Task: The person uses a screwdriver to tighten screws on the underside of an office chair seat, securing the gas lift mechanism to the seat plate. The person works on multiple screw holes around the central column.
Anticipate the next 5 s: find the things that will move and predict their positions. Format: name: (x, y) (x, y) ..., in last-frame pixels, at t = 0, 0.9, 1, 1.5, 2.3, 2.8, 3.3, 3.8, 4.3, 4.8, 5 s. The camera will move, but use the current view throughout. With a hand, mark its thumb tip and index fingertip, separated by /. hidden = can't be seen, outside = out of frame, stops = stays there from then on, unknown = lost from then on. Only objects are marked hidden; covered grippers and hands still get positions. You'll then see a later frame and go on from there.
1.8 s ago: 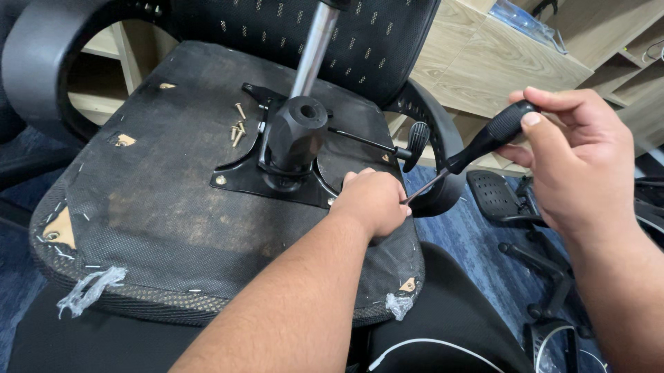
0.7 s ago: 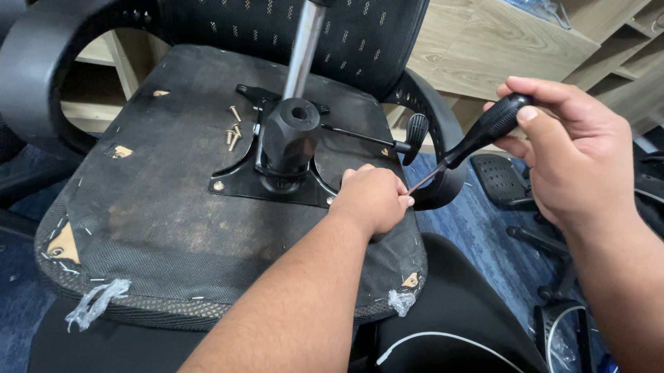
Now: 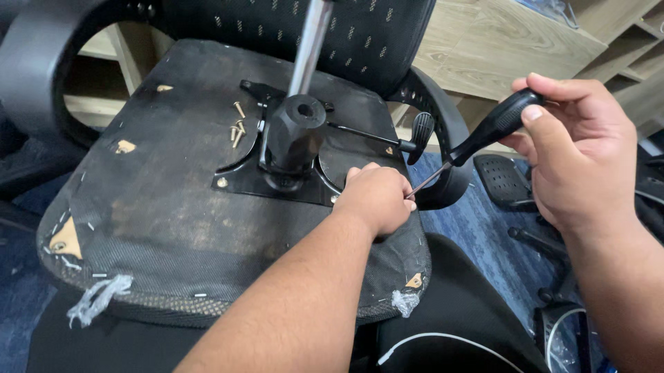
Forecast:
black-handled screwdriver: (473, 144) (474, 145) (476, 146) (472, 145) (520, 124) hidden hidden hidden hidden hidden hidden
left hand: (413, 206)/(410, 207) (416, 206)/(412, 207) (416, 204)/(412, 203) (410, 204)/(409, 208) (559, 142)/(528, 100) (537, 117)/(517, 97) (521, 109)/(510, 97) (524, 116)/(501, 91) (505, 113)/(492, 88) (506, 135)/(504, 109) (519, 123)/(504, 103)
right hand: (532, 122)/(538, 97) (501, 121)/(521, 85) (505, 123)/(528, 86) (532, 117)/(536, 95) (508, 131)/(544, 96) (479, 172)/(541, 109) (404, 241)/(409, 217) (393, 251)/(396, 223) (424, 232)/(407, 225) (414, 228)/(400, 221) (413, 228)/(399, 221)

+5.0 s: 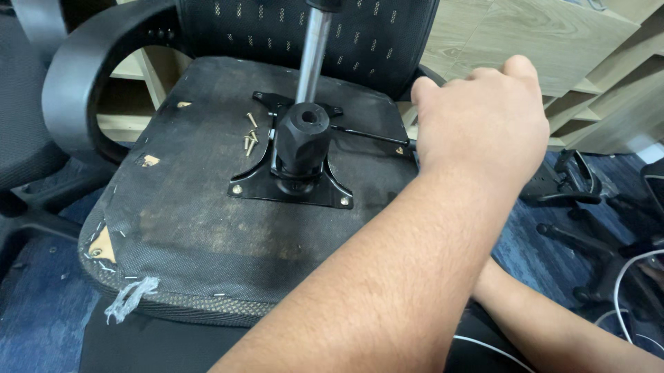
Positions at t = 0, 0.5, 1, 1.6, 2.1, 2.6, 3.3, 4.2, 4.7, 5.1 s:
left hand: (517, 111)/(502, 92) (504, 104)/(492, 94) (503, 128)/(491, 90) (516, 124)/(504, 101) (516, 142)/(509, 97) (525, 127)/(511, 100) (531, 121)/(506, 104) (486, 121)/(472, 95) (491, 118)/(496, 77) (511, 148)/(495, 121)
right hand: (428, 224)/(414, 217) (426, 225)/(414, 218) (424, 226)/(413, 217) (420, 228)/(412, 217) (414, 224)/(410, 210) (412, 227)/(409, 211) (411, 229)/(408, 216) (424, 241)/(412, 233) (416, 245)/(415, 218) (493, 172)/(551, 87)

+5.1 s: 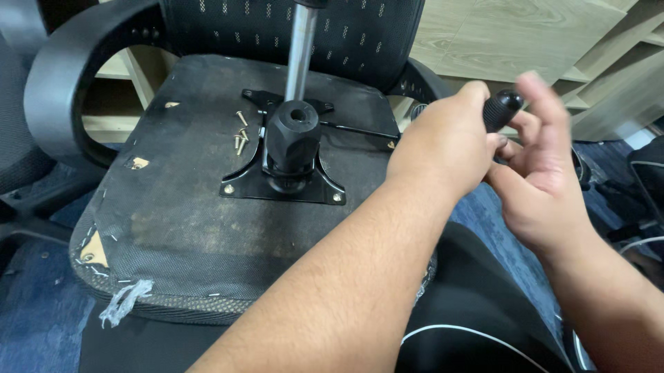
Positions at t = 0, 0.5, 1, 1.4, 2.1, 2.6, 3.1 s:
black-handled screwdriver: (496, 114) (489, 149) (509, 151) (498, 161) (492, 164) (487, 161) (479, 153)
left hand: (500, 138)/(484, 111) (415, 216)/(408, 192) (415, 237)/(403, 200) stops
right hand: (482, 162)/(538, 76) (511, 135)/(549, 92) (549, 136)/(588, 95) (524, 143)/(558, 113) (521, 139)/(547, 115) (530, 135)/(555, 94) (519, 111)/(536, 89)

